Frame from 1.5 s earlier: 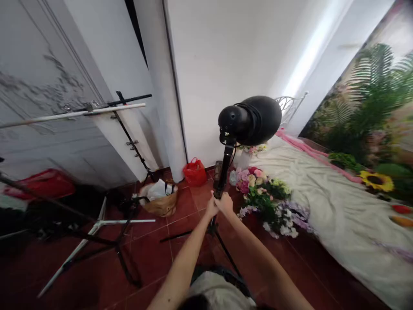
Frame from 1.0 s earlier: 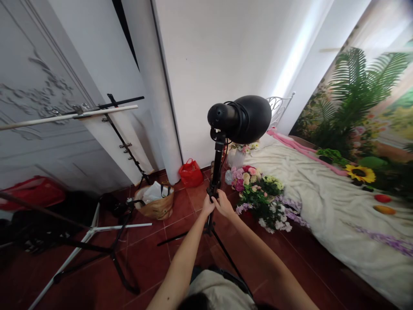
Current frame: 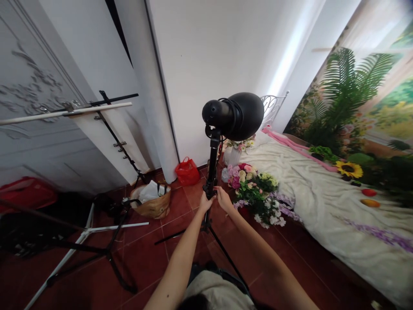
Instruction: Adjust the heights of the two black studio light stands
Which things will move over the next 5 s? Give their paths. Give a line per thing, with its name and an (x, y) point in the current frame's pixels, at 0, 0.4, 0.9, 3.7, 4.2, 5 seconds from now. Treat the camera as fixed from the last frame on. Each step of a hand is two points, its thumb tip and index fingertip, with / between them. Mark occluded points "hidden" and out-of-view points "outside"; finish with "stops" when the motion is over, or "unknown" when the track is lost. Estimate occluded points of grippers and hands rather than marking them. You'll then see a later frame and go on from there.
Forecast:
black light stand with round dome lamp: (212, 165) (212, 166) (213, 165) hidden (270, 301) hidden

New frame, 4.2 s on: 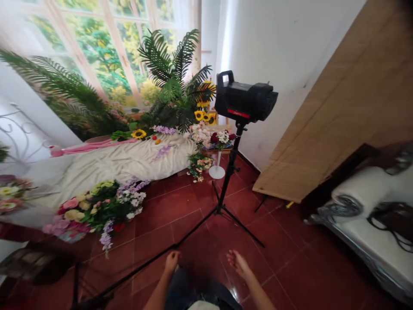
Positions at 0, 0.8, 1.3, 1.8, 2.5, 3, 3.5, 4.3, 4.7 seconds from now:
black light stand with red-labelled ZHEYU lamp: (231, 162) (233, 151) (234, 150) (233, 150) (234, 147) (238, 137) (241, 126) (240, 129) (240, 131)
left hand: (186, 247)/(186, 250) (230, 163)/(230, 159) (235, 160)/(234, 159) (235, 160)/(234, 158) (234, 163)/(233, 158) (233, 162)/(232, 158) (236, 157)/(234, 158) stops
right hand: (234, 252)/(233, 252) (238, 164)/(237, 167) (237, 164)/(237, 167) (241, 162)/(238, 165) (226, 154)/(231, 149) (228, 141)/(232, 139) (232, 126)/(235, 124) (238, 157)/(237, 153) (239, 162)/(240, 161)

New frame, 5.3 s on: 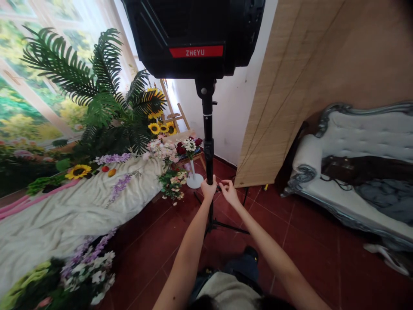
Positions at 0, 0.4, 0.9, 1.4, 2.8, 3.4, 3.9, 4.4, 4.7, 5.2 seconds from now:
black light stand with red-labelled ZHEYU lamp: (208, 148) (209, 149) (209, 147) (209, 147) (211, 157) (211, 157) hidden hidden hidden hidden
right hand: (221, 184)/(222, 182) (221, 185)/(221, 186) (221, 190)/(220, 186) (221, 186)/(222, 192) outside outside unknown

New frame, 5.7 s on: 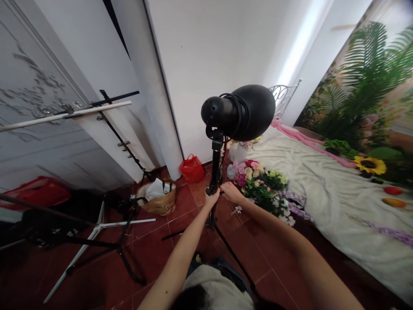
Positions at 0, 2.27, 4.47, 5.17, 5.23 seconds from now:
black light stand with round dome lamp: (216, 164) (214, 166) (217, 145) stops
right hand: (221, 194)/(221, 192) (207, 191)/(210, 183) (221, 185)/(222, 186) unknown

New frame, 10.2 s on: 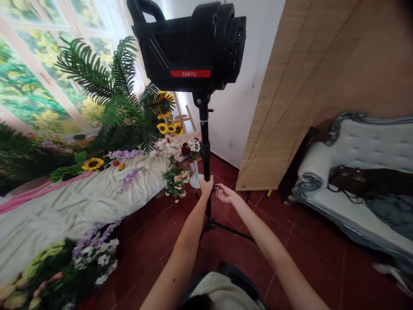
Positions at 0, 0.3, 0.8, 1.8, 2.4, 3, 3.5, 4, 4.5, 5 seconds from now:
black light stand with red-labelled ZHEYU lamp: (205, 151) (205, 150) (205, 152) (205, 148) (206, 138) (206, 165) stops
right hand: (216, 185)/(217, 188) (221, 190)/(218, 186) (217, 191)/(216, 190) (200, 159)/(205, 148) (198, 145)/(203, 133) (202, 177)/(206, 170) (206, 185)/(208, 178) (216, 187)/(215, 183) stops

